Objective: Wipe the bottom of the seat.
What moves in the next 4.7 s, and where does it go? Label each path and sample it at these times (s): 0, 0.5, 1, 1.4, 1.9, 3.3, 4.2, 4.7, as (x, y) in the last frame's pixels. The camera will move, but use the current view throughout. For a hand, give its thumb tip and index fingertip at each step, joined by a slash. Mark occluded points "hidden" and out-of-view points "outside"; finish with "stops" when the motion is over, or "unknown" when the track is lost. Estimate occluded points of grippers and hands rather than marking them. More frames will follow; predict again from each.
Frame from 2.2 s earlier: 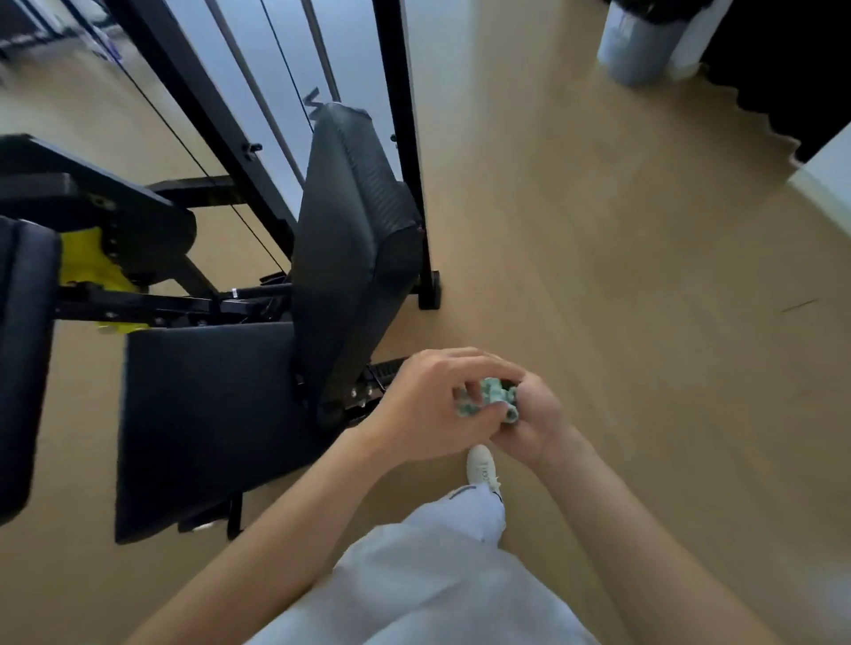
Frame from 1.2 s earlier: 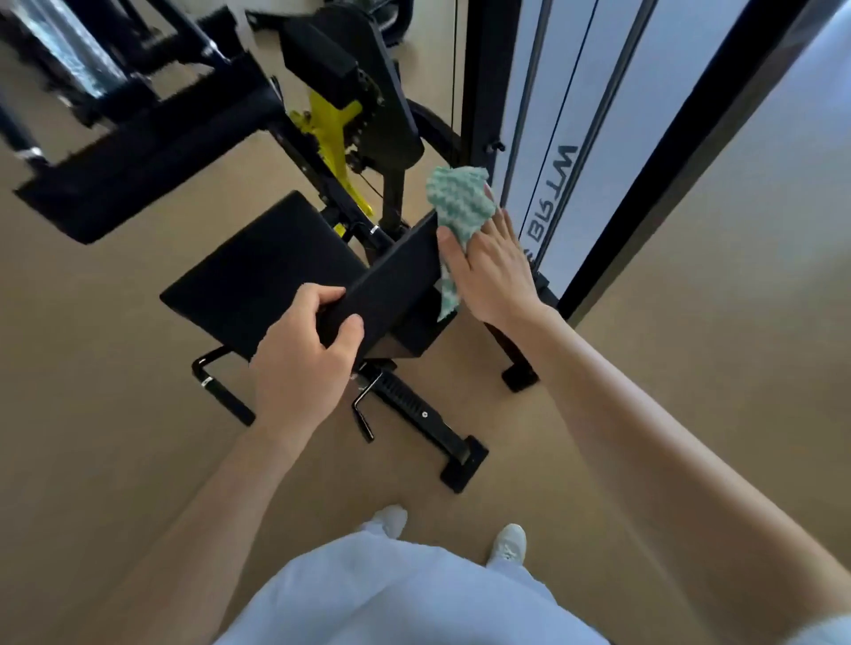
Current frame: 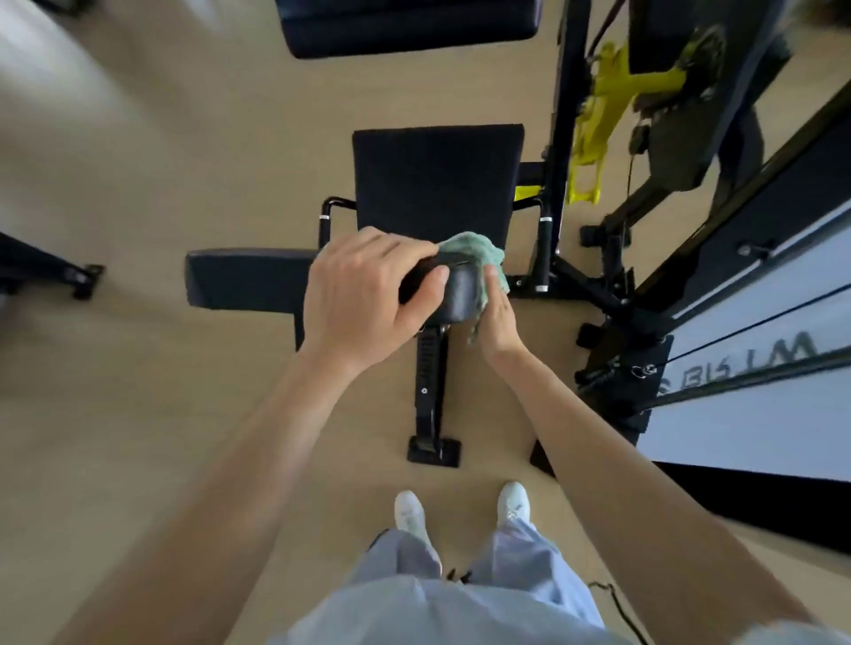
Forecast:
green and white striped cloth: (479, 255) (501, 286) (342, 280) (483, 342) (499, 305) (494, 356) (474, 312) (452, 317)
left hand: (436, 256)/(428, 246) (343, 360)/(329, 334) (353, 343)/(309, 321) (348, 359)/(324, 346) (412, 304)/(358, 303) (412, 310)/(361, 306) (426, 303)/(391, 301) (428, 304)/(392, 306)
right hand: (483, 257)/(459, 265) (511, 272)/(489, 270) (370, 301)/(367, 298) (508, 358)/(515, 411) (508, 268)/(502, 279) (480, 369)/(475, 343) (474, 274)/(468, 280) (456, 311)/(447, 316)

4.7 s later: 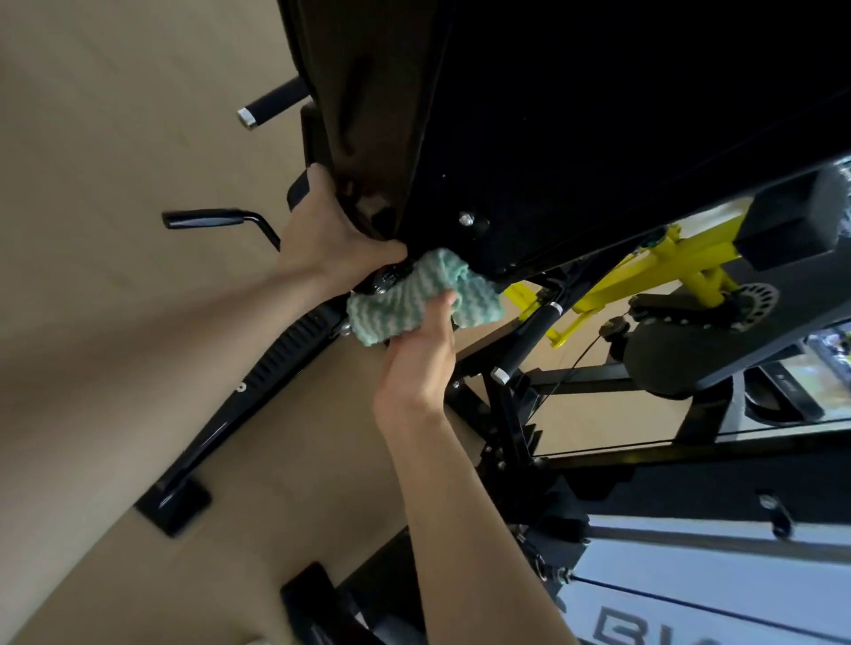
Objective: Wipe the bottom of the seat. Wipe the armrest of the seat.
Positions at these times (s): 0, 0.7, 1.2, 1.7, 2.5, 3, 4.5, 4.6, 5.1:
green and white striped cloth: (423, 295) (427, 315) (391, 310) (407, 286) (481, 174) hidden hidden hidden hidden
right hand: (447, 285)/(410, 291) (459, 319)/(446, 311) (456, 301)/(443, 296) unknown

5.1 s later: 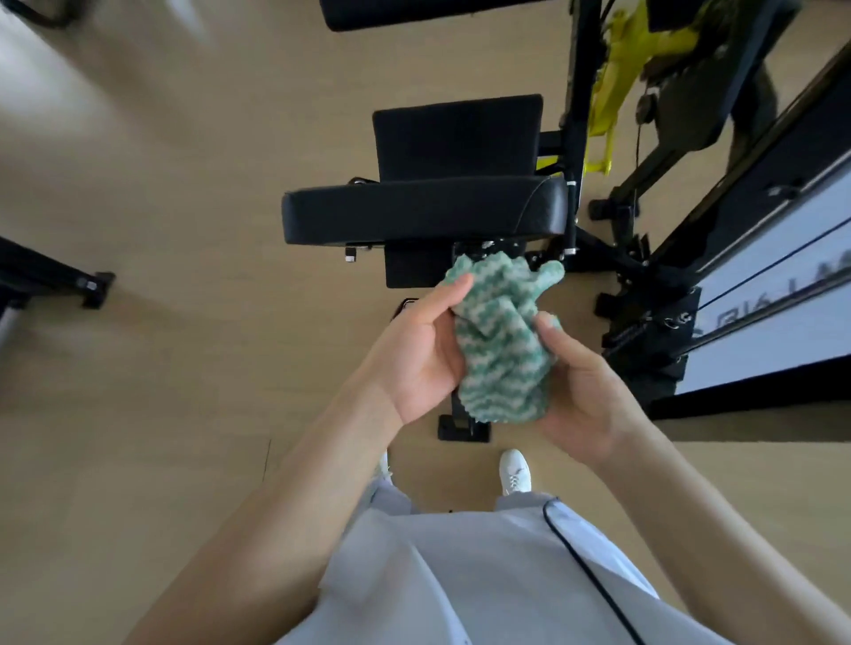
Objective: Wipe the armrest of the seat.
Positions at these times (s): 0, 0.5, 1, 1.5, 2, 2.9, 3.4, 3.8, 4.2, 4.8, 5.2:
green and white striped cloth: (503, 338) (353, 313) (322, 268) (341, 313) (333, 262) (398, 270) (372, 272) (414, 263) (391, 288) (410, 269) (360, 267)
left hand: (471, 278)/(507, 275) (250, 201)/(253, 180) (306, 206)/(334, 186) (300, 209)/(328, 184) (297, 203)/(337, 179) (356, 241)/(384, 229) (364, 229)/(380, 226) (375, 243)/(394, 233) (380, 239)/(382, 236) (389, 240)/(381, 238) (389, 241)/(382, 238)
right hand: (540, 315)/(492, 314) (357, 319)/(352, 304) (280, 252)/(290, 233) (326, 327)/(326, 310) (321, 256)/(359, 242) (375, 262)/(395, 252) (367, 266)/(377, 257) (401, 247)/(416, 243) (383, 278)/(383, 273) (403, 260)/(411, 256) (361, 272)/(362, 267)

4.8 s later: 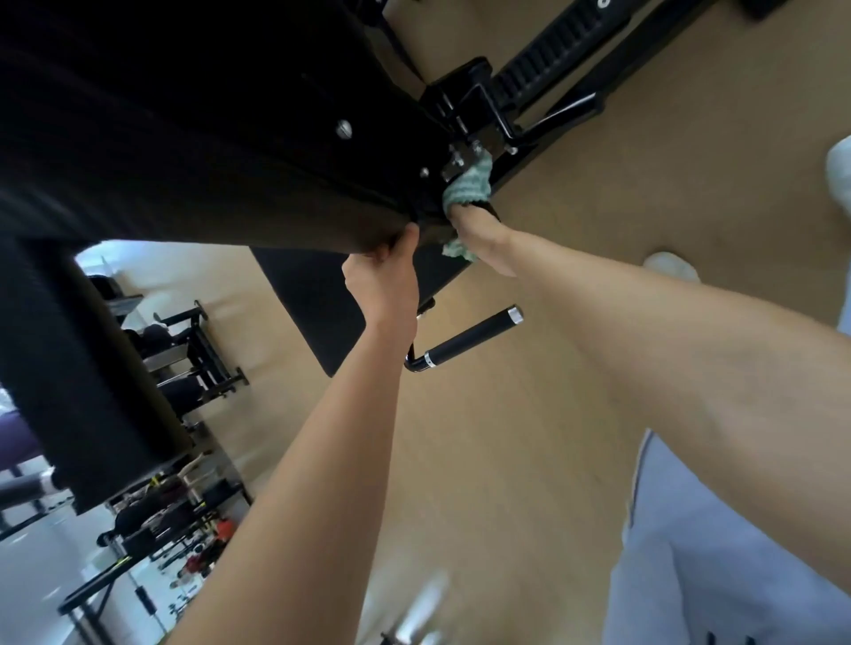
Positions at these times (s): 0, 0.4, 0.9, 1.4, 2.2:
green and white striped cloth: (467, 193) (495, 261) (532, 357) (510, 411) (446, 372)
left hand: (412, 232)/(412, 243) (406, 226)/(417, 248) (493, 339)/(500, 316) (492, 428)/(481, 416) (438, 415)/(441, 396)
right hand: (452, 209)/(448, 210) (499, 251)/(494, 261) (518, 325)/(520, 357) (527, 380)/(515, 375) (509, 369)/(495, 366)

